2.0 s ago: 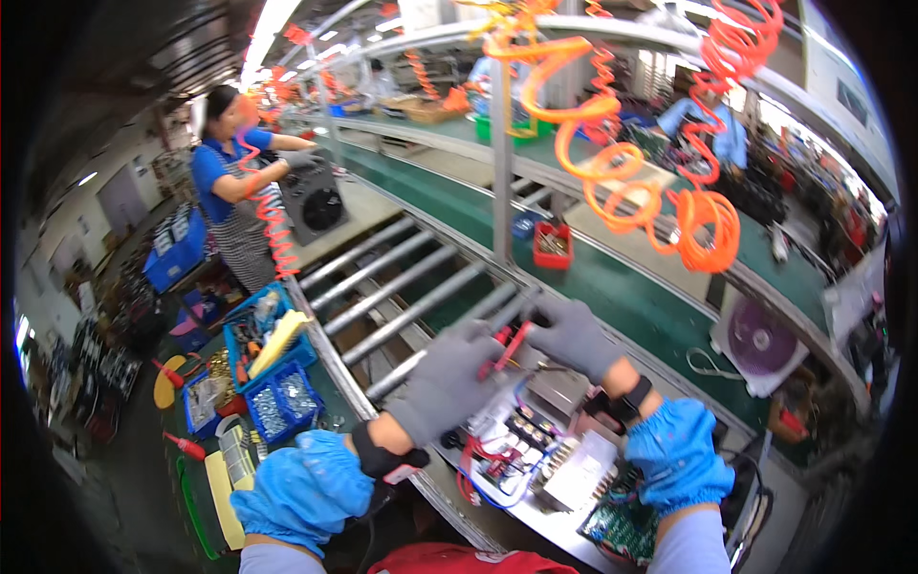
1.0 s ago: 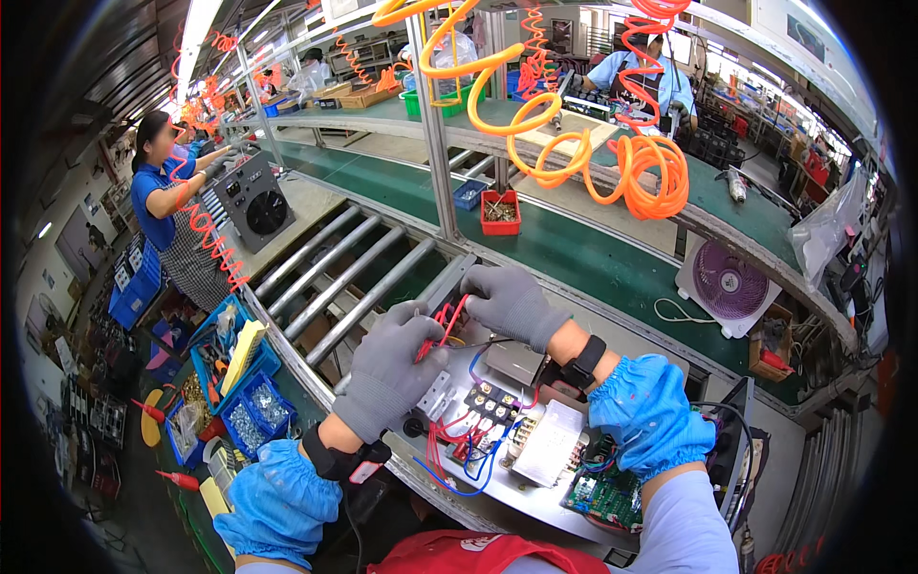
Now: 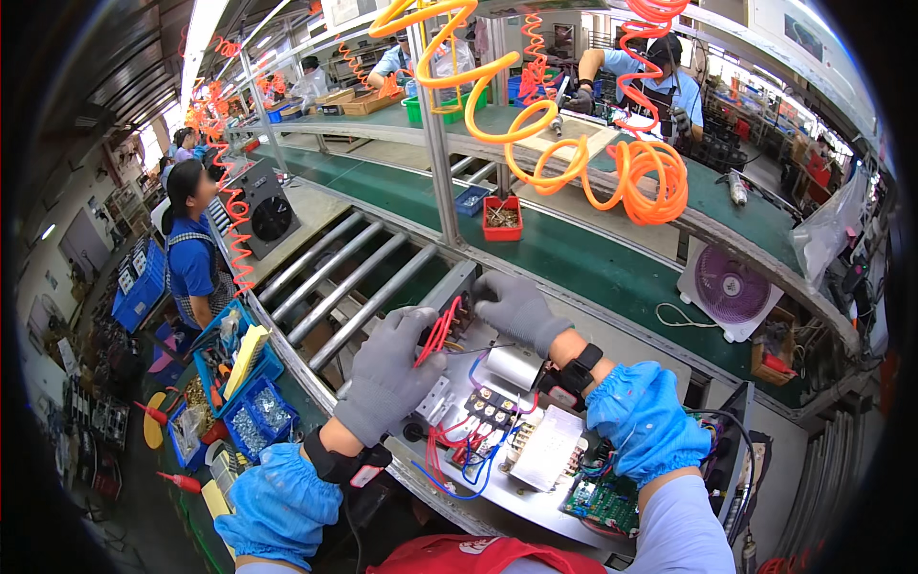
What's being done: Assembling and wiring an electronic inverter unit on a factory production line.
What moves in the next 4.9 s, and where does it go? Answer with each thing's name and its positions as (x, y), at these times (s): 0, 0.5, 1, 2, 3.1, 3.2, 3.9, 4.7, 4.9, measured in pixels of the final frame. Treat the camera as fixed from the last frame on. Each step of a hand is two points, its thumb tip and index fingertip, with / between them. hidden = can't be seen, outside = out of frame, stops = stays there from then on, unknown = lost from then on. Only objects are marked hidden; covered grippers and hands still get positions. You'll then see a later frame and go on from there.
bundle of red wires: (440, 330) (434, 356) stops
left hand: (438, 358)/(431, 318) (359, 361)/(359, 343) (275, 419)/(271, 414) (258, 398)/(261, 396) (402, 310)/(407, 303) (405, 302)/(410, 298) (441, 314)/(445, 308) (401, 311)/(407, 306) (398, 314)/(403, 310)
right hand: (477, 299)/(481, 286) (483, 313)/(488, 311) (517, 330)/(520, 315) (641, 132)/(647, 132) (415, 335)/(434, 342) (422, 328)/(436, 334) (481, 295)/(483, 299) (479, 319)/(480, 318) (474, 321)/(480, 322)

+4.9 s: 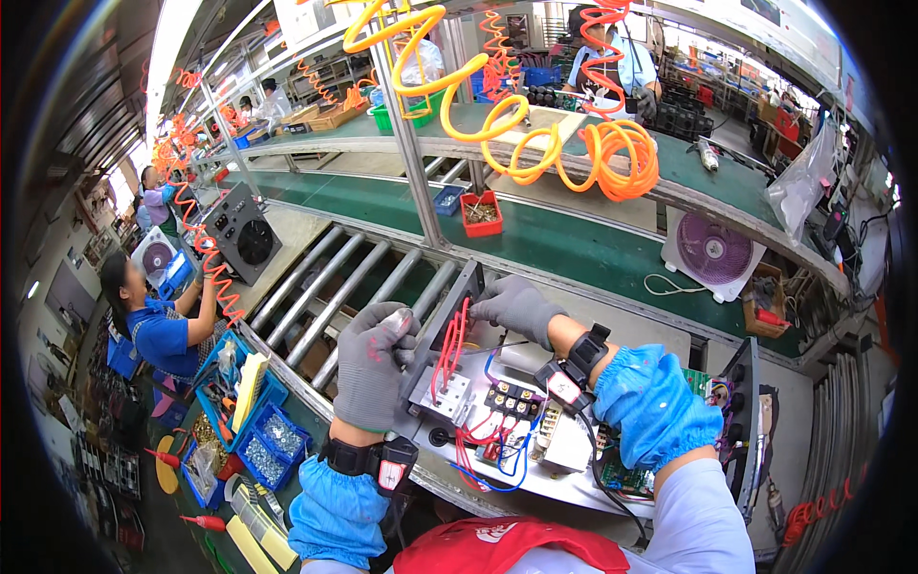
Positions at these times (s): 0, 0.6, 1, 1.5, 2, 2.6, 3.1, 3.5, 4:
left hand: (402, 315)/(405, 311) (416, 314)/(422, 309) (421, 318)/(427, 303) (401, 315)/(405, 305) (398, 310)/(403, 302) (421, 308)/(425, 297) (437, 319)/(443, 301) (404, 320)/(404, 300) (402, 311)/(404, 299)
right hand: (473, 313)/(479, 313) (466, 305)/(480, 306) (434, 317)/(436, 310) (462, 314)/(468, 310) (456, 316)/(475, 314) (465, 313)/(479, 311) (454, 322)/(451, 316) (477, 306)/(479, 303) (458, 327)/(466, 320)

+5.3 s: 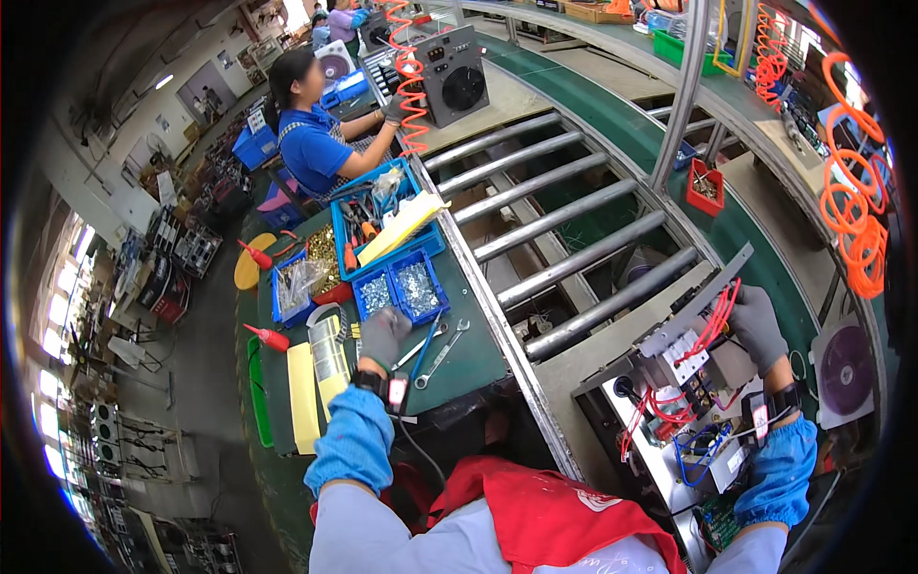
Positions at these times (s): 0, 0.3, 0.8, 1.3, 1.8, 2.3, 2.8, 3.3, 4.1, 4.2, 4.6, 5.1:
left hand: (401, 318)/(401, 320) (384, 308)/(377, 302) (376, 301)/(378, 299) (396, 256)/(397, 252) (740, 286)/(737, 266) (744, 308)/(750, 285) (637, 252)/(644, 245) (670, 254)/(676, 257) (672, 256)/(674, 251) stops
right hand: (715, 304)/(714, 305) (723, 302)/(720, 303) (710, 312)/(712, 309) (706, 306)/(710, 302) (749, 293)/(722, 288) (765, 295)/(739, 287) (712, 287)/(709, 284) (719, 280)/(710, 296) (716, 280)/(715, 285) stops

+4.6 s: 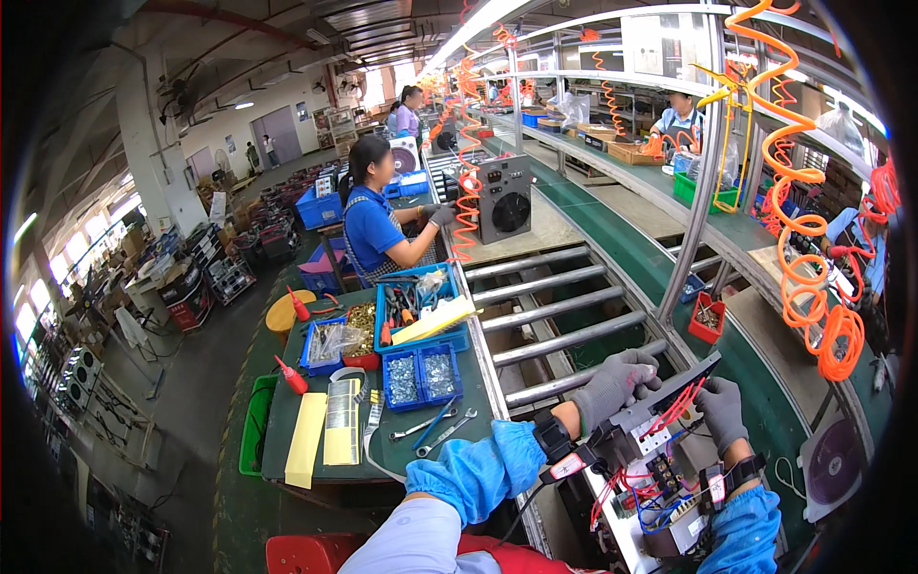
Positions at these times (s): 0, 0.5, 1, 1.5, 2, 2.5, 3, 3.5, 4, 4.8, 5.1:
left hand: (653, 369)/(656, 365) (650, 371)/(654, 365) (650, 371)/(653, 366) (713, 369)/(717, 365) (693, 411)/(700, 380) (629, 359)/(632, 353) stops
right hand: (697, 389)/(695, 396) (697, 391)/(695, 397) (693, 392)/(689, 398) (725, 376)/(711, 380) (708, 414)/(695, 420) (680, 400)/(683, 399) (685, 399)/(683, 406) stops

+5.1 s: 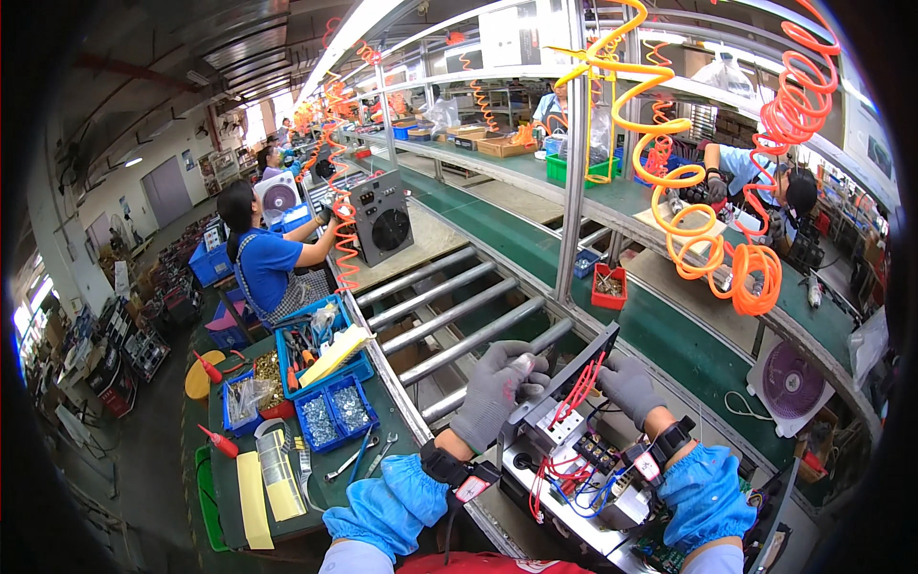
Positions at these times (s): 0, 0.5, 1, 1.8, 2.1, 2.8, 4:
left hand: (525, 355)/(527, 347) (544, 364)/(549, 350) (596, 362)/(610, 343) (566, 376)/(564, 360) (579, 381)/(570, 359) (584, 402)/(576, 355) (566, 414)/(562, 358)
right hand: (597, 371)/(597, 376) (616, 359)/(612, 361) (612, 359)/(595, 356) (579, 379)/(583, 376) (582, 385)/(588, 380) (587, 383)/(589, 379) (586, 361)/(589, 367)

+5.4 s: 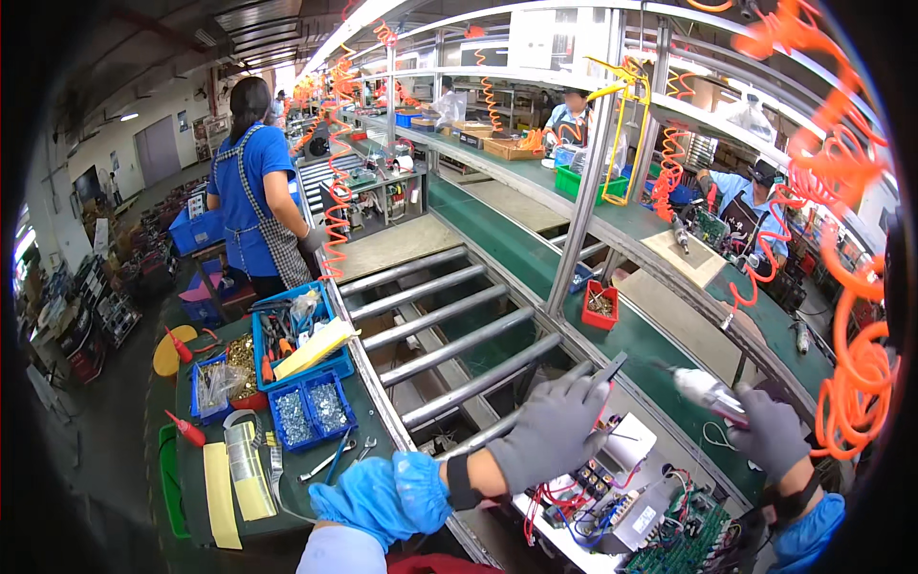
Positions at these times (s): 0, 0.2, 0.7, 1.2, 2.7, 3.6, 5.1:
silver pneumatic screwdriver: (713, 396) (662, 443) (657, 439) (661, 434) (657, 428) (643, 433) (637, 437)
bundle of red wires: hidden hidden hidden (535, 431) (577, 383) hidden (573, 383)
left hand: (604, 433)/(603, 383) (608, 418)/(636, 379) (592, 407)/(611, 378) (583, 410)/(563, 364) (571, 407)/(562, 370) (569, 409)/(567, 371) (576, 393)/(560, 379)
right hand: (735, 427)/(740, 391) (691, 465)/(691, 421) (648, 477)/(655, 405) (656, 469)/(656, 409) (647, 462)/(644, 401) (646, 468)/(642, 412) (640, 472)/(634, 419)

